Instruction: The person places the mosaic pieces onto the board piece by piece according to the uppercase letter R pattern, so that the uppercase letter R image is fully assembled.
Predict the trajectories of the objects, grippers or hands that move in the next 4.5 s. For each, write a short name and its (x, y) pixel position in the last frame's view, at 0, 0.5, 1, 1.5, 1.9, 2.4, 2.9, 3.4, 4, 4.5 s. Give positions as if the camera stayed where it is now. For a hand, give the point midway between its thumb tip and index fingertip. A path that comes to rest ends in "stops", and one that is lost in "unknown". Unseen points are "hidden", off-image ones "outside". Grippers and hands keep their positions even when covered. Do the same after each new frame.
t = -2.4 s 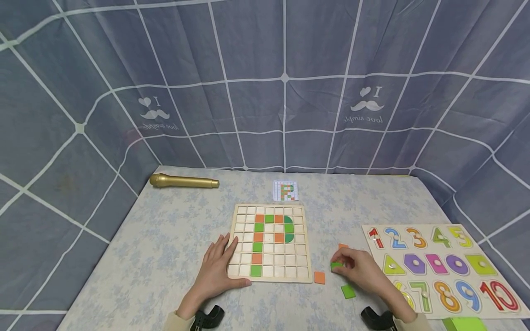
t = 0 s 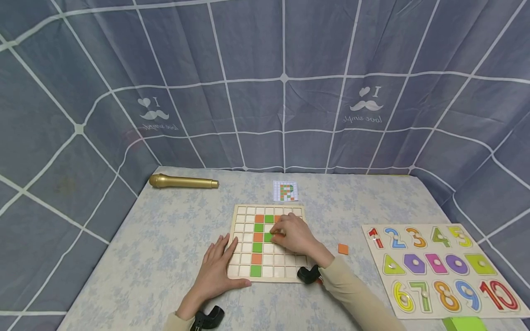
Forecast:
orange square mosaic tile: (343, 249) (343, 249) (343, 249) (343, 249) (343, 249) (343, 248) (344, 248) (342, 247) (296, 239) (271, 242)
right hand: (268, 237) (289, 227) (313, 227) (331, 233) (334, 241) (336, 249) (337, 251) (336, 249) (293, 243) (268, 244)

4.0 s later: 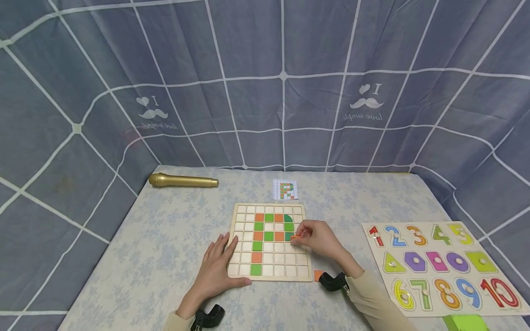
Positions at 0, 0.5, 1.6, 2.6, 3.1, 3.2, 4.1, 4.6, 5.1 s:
orange square mosaic tile: (296, 238) (271, 241) (268, 247) stops
right hand: (293, 241) (268, 243) (274, 244) (329, 261) (335, 275) (336, 279) (338, 294) stops

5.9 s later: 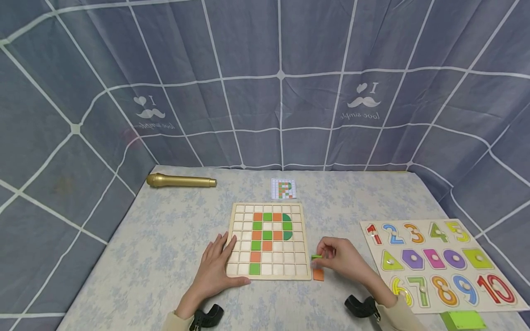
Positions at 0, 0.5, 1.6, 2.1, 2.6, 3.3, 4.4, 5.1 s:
green square mosaic tile: (316, 257) (282, 252) (277, 257) stops
right hand: (312, 262) (280, 255) (276, 257) (276, 258) (289, 257) (308, 261) (313, 274) (316, 279)

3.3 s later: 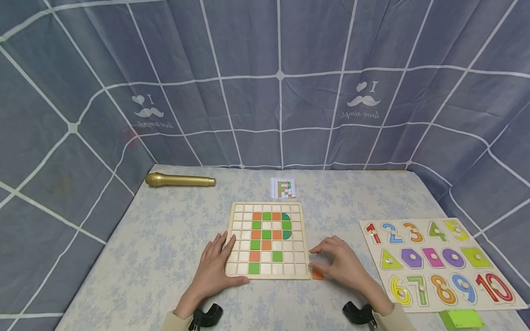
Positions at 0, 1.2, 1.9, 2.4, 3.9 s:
orange square mosaic tile: (317, 274) (317, 274) (319, 275) (315, 267) (289, 268)
right hand: (307, 261) (312, 273) (316, 278) (311, 269) (287, 269)

